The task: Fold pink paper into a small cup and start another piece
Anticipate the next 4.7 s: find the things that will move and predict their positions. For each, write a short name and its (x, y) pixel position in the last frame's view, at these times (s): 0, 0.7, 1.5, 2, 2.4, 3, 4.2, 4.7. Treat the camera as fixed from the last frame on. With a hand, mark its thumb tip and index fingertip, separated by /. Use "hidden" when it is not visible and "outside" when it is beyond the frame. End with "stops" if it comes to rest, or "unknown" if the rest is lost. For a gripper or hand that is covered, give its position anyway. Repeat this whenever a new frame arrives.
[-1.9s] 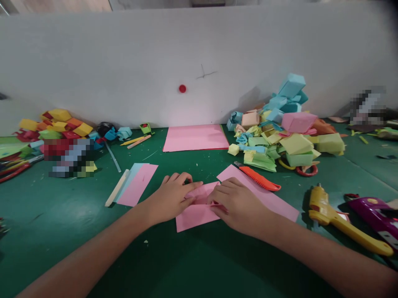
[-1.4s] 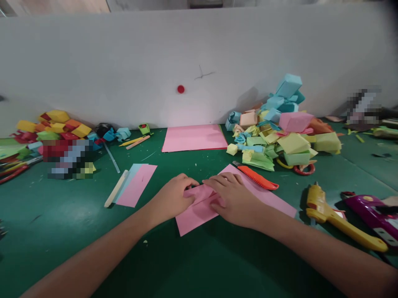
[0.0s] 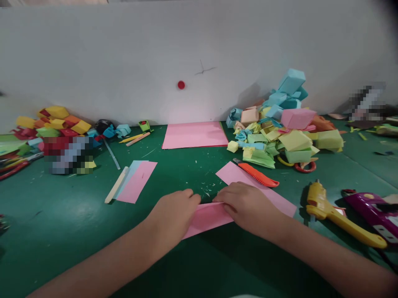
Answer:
folded pink paper: (206, 219) (213, 218) (212, 217) (208, 218) (205, 209) (201, 202) (209, 208) (209, 204)
left hand: (188, 213)/(194, 214) (196, 232)/(212, 218) (202, 271)/(213, 219) (192, 274)/(208, 224) (194, 210)/(205, 197) (186, 192)/(196, 184) (196, 235)/(203, 214) (203, 235)/(206, 215)
right hand: (226, 201)/(215, 206) (231, 231)/(215, 220) (227, 270)/(215, 217) (233, 271)/(213, 225) (226, 225)/(212, 222) (221, 210)/(203, 198) (239, 234)/(213, 213) (227, 233)/(213, 214)

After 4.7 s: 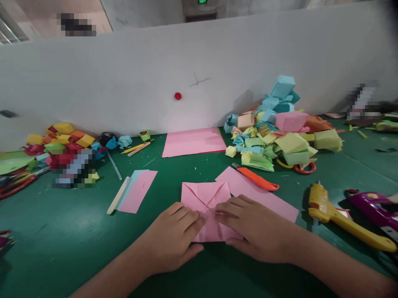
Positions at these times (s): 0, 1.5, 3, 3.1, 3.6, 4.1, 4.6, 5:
folded pink paper: (209, 211) (209, 197) (210, 199) (209, 199) (212, 200) stops
left hand: (204, 244)/(206, 223) (191, 199)/(194, 199) (191, 218)/(198, 216) (187, 218)/(198, 215) (189, 214)/(198, 214) (192, 214)/(200, 209) (193, 215)/(204, 209) (196, 215)/(205, 210)
right hand: (229, 241)/(214, 221) (234, 199)/(220, 191) (232, 218)/(216, 208) (231, 222)/(217, 208) (232, 223)/(220, 208) (237, 221)/(220, 210) (235, 224)/(220, 213) (239, 225)/(220, 212)

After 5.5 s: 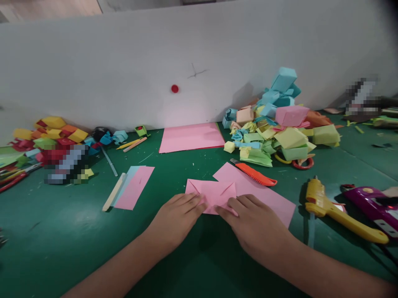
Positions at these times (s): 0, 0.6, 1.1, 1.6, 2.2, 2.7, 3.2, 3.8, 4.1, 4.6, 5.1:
left hand: (196, 215)/(207, 206) (198, 213)/(208, 206) (195, 215)/(206, 206) (200, 244)/(210, 208) (193, 215)/(206, 204) (199, 228)/(211, 206) (199, 242)/(209, 210) (172, 211)/(181, 204) (176, 217)/(187, 215) (173, 213)/(179, 215) (217, 244)/(223, 217)
right hand: (234, 220)/(218, 209) (233, 217)/(219, 210) (235, 222)/(221, 211) (223, 244)/(221, 211) (222, 257)/(222, 213) (221, 257)/(223, 214) (223, 255)/(224, 213) (227, 255)/(225, 215) (228, 255)/(224, 215) (233, 249)/(226, 214) (233, 247)/(226, 215)

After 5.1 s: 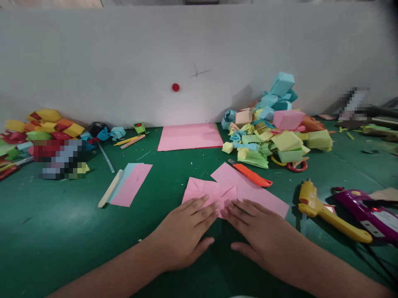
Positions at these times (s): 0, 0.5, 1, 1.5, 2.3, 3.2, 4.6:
folded pink paper: (210, 198) (211, 198) (211, 198) (211, 199) (209, 198) (209, 199) (214, 208)
left hand: (213, 241)/(220, 215) (193, 221)/(202, 213) (185, 219)/(197, 211) (185, 220)/(197, 212) (182, 222)/(198, 211) (178, 218)/(196, 213) (193, 225)/(199, 229)
right hand: (229, 244)/(222, 213) (232, 240)/(223, 214) (240, 240)/(224, 214) (250, 238)/(234, 218) (223, 228)/(217, 220) (224, 223)/(215, 219) (224, 197)/(216, 182)

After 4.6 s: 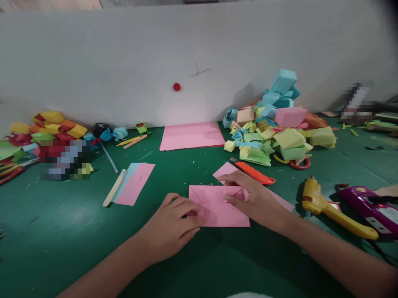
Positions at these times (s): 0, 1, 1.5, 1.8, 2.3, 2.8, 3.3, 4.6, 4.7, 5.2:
folded pink paper: (218, 206) (212, 222) (210, 221) (208, 221) (211, 222) (209, 214) (209, 223) (208, 230) stops
left hand: (197, 223)/(203, 226) (189, 212)/(190, 181) (191, 214)/(194, 212) (183, 211)/(190, 215) (204, 236)/(203, 214) (201, 223)/(203, 206) (194, 216)/(198, 214) (183, 228)/(190, 227) (181, 227)/(190, 225) (184, 223)/(195, 216)
right hand: (228, 195)/(219, 180) (224, 221)/(210, 195) (227, 212)/(209, 196) (226, 206)/(210, 203) (228, 207)/(218, 215) (225, 215)/(211, 209) (229, 205)/(214, 206) (228, 221)/(223, 226) (229, 221)/(222, 226) (228, 231)/(221, 230)

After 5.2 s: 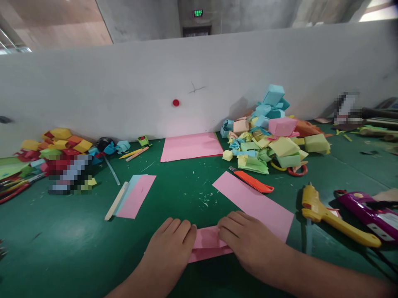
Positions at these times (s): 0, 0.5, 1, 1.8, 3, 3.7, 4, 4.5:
folded pink paper: (208, 243) (211, 234) (208, 221) (205, 220) (205, 219) (207, 216) (208, 216) (204, 217)
left hand: (186, 235)/(196, 227) (200, 242)/(202, 224) (192, 231)/(197, 214) (176, 219)/(183, 218) (179, 223)/(194, 217) (184, 234)/(200, 224) (188, 237)/(203, 224) (195, 236)/(205, 222)
right hand: (230, 243)/(223, 242) (228, 242)/(218, 235) (227, 229)/(215, 221) (227, 224)/(217, 214) (236, 222)/(216, 217) (235, 224)/(221, 221) (237, 227)/(218, 217) (227, 235)/(204, 220)

